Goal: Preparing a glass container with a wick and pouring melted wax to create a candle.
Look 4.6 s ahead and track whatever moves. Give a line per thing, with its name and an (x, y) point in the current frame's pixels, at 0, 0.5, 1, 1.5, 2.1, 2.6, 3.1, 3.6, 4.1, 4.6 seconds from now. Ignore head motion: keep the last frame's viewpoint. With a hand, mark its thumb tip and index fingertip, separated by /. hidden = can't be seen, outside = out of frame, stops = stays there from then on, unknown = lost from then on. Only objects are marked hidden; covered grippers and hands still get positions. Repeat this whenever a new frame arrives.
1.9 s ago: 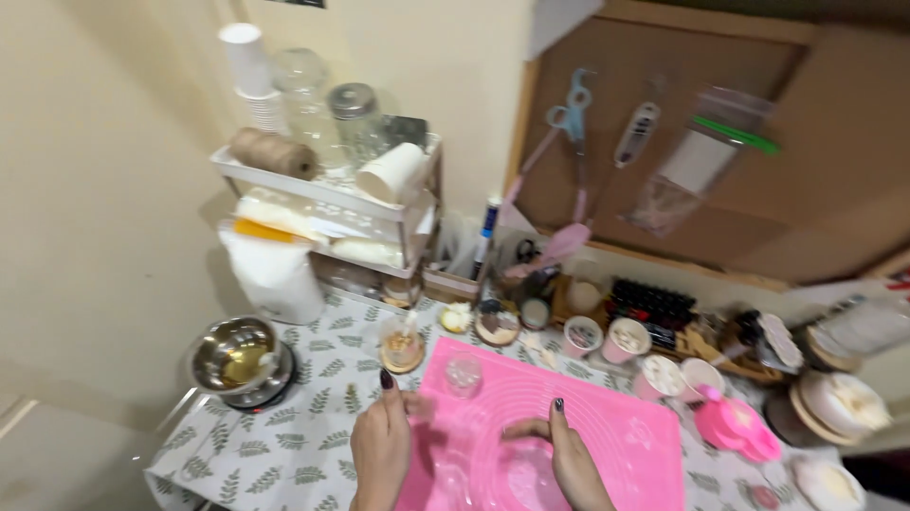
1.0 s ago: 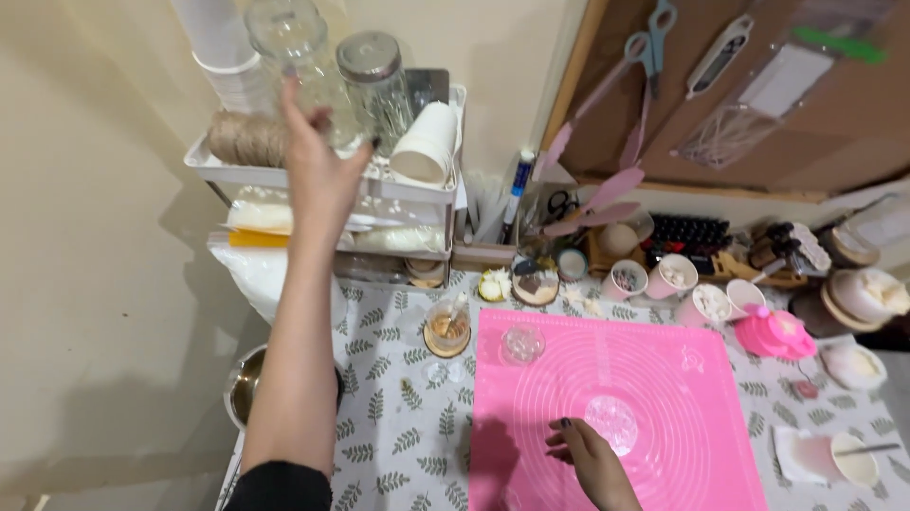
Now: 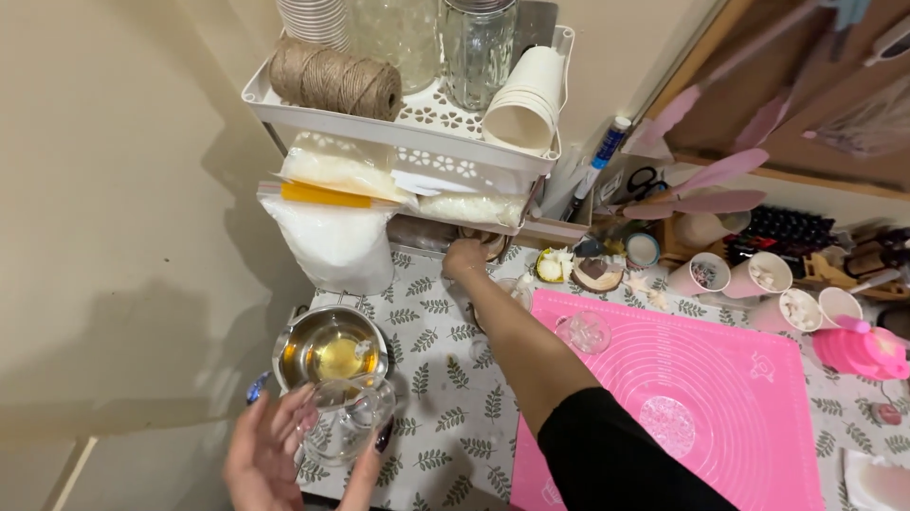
clear glass container: (346, 419) (350, 427) (358, 440) (378, 421) (454, 427) (461, 414) (464, 415) (478, 408) stops
round wooden slice coaster: (486, 243) hidden hidden hidden (488, 379) (495, 390) (481, 405) (474, 414) stops
tiny clear plastic cup: hidden (484, 353) (484, 353) hidden hidden hidden hidden (517, 357) (519, 364) (520, 371)
left hand: (369, 444)/(259, 399) (292, 431)/(276, 400) (276, 422)/(311, 418) (381, 447)/(304, 393) (472, 451)/(413, 391) (475, 424)/(434, 384) (470, 426)/(434, 388) (485, 432)/(445, 380) (360, 473)/(290, 476) (329, 464)/(314, 448)
right hand: (446, 266)/(459, 251) (460, 251)/(464, 246) (460, 254)/(466, 227) (442, 260)/(453, 240) (476, 412)/(512, 362) (477, 419)/(514, 371) (483, 422)/(505, 387) (515, 366)/(526, 340) (493, 370)/(495, 346) (515, 380)/(520, 355)

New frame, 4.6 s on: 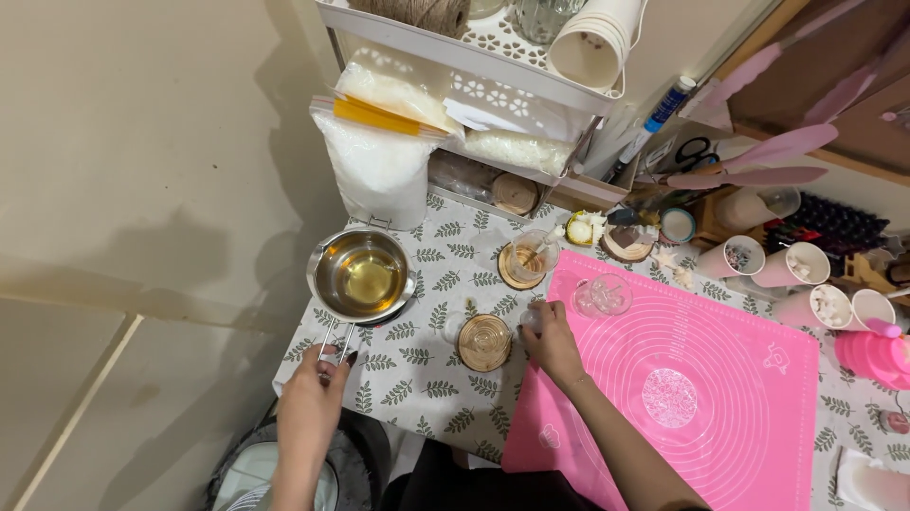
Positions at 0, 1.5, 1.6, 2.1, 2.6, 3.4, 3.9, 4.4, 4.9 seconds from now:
steel melting pot with wire handle: (361, 275) (357, 272) (356, 271) (354, 274) (354, 274) (343, 279) stops
left hand: (344, 365)/(331, 351) (337, 362)/(324, 344) (336, 361)/(323, 343) (336, 363)/(323, 348) (335, 363)/(320, 345) (333, 344)/(242, 332) (331, 350)/(241, 327) (334, 357)/(258, 327) (325, 351)/(265, 331)
right hand: (525, 327)/(533, 305) (390, 354)/(406, 315) (388, 356)/(403, 318) (389, 356)/(403, 321) (389, 357)/(404, 319) (521, 354)/(532, 309) (534, 333)/(535, 313) (607, 285)/(621, 281) (628, 281)/(643, 290)

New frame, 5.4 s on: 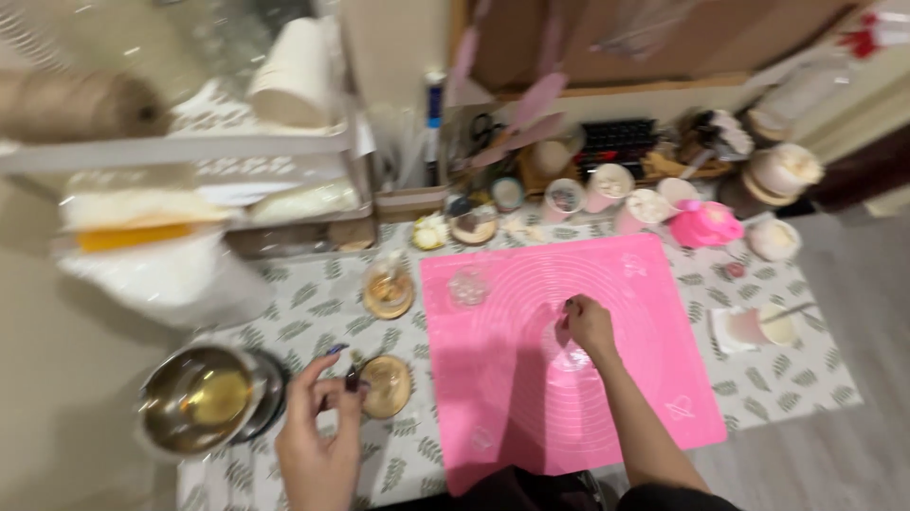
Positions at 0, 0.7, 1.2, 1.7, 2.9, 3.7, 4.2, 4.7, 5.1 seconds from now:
cream wax disc: hidden hidden hidden hidden hidden hidden hidden (611, 232) (567, 294)
left hand: (341, 391)/(330, 359) (561, 332)/(535, 305) (620, 271)/(588, 245) (630, 252)/(599, 225) (605, 307)/(572, 286) (600, 314)/(567, 288) (607, 308)/(574, 284) (611, 269)/(586, 243) (554, 295)/(551, 284)
right hand: (575, 300)/(570, 304) (677, 224)/(667, 232) (744, 172)/(721, 185) (700, 149)/(698, 140) (558, 142)/(546, 142) (568, 141)/(554, 137) (584, 141)/(575, 134) (630, 223)/(608, 230) (581, 288)/(559, 288)

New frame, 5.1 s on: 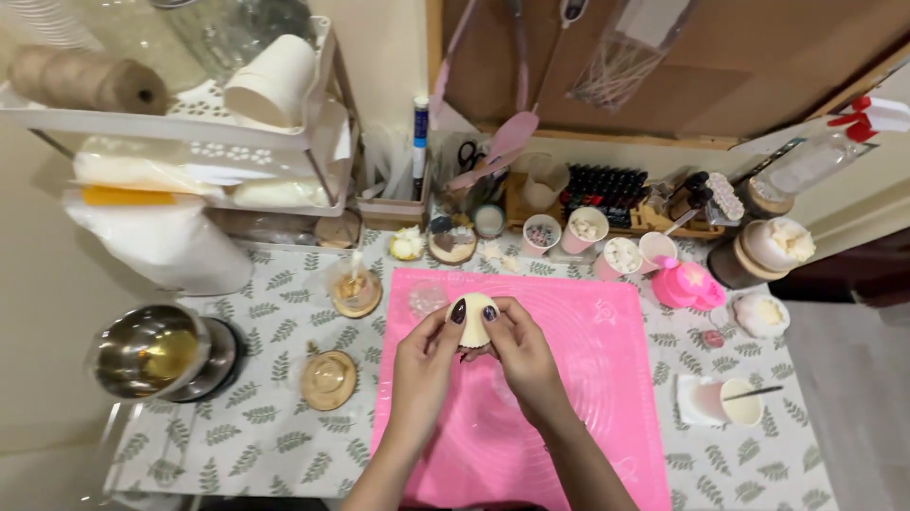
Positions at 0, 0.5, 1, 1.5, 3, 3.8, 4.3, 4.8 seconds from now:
translucent plastic measuring cup: (545, 180) (545, 180) (545, 180) (545, 180) (518, 296) (416, 314) (383, 318) (373, 339)
cream wax disc: (475, 319) (394, 356) (423, 348) (504, 339) (557, 248) (437, 296) (387, 309) (367, 338)
cream wax disc: (537, 193) (537, 193) (537, 193) (537, 193) (544, 276) (330, 358) (104, 328) (156, 351)
left hand: (458, 317)/(467, 307) (376, 342)/(406, 342) (400, 333)/(433, 347) (481, 317)/(487, 302) (510, 312)/(484, 268) (295, 341)/(321, 315) (105, 329)/(100, 326) unknown
right hand: (486, 315)/(470, 312) (416, 337)/(389, 340) (444, 331)/(418, 338) (524, 328)/(497, 329) (580, 251)/(557, 237) (457, 292)/(423, 283) (405, 301)/(374, 294) unknown

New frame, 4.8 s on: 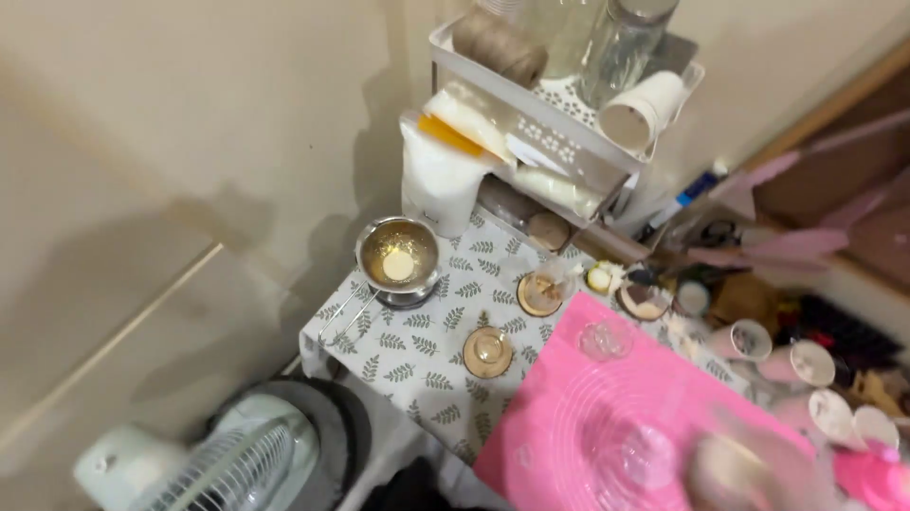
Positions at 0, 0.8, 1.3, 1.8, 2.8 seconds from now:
translucent plastic measuring cup: (540, 349) (520, 377) (525, 344) (500, 309) (504, 342)
cream wax disc: (550, 350) (512, 388) (514, 344) (497, 300) (531, 332)

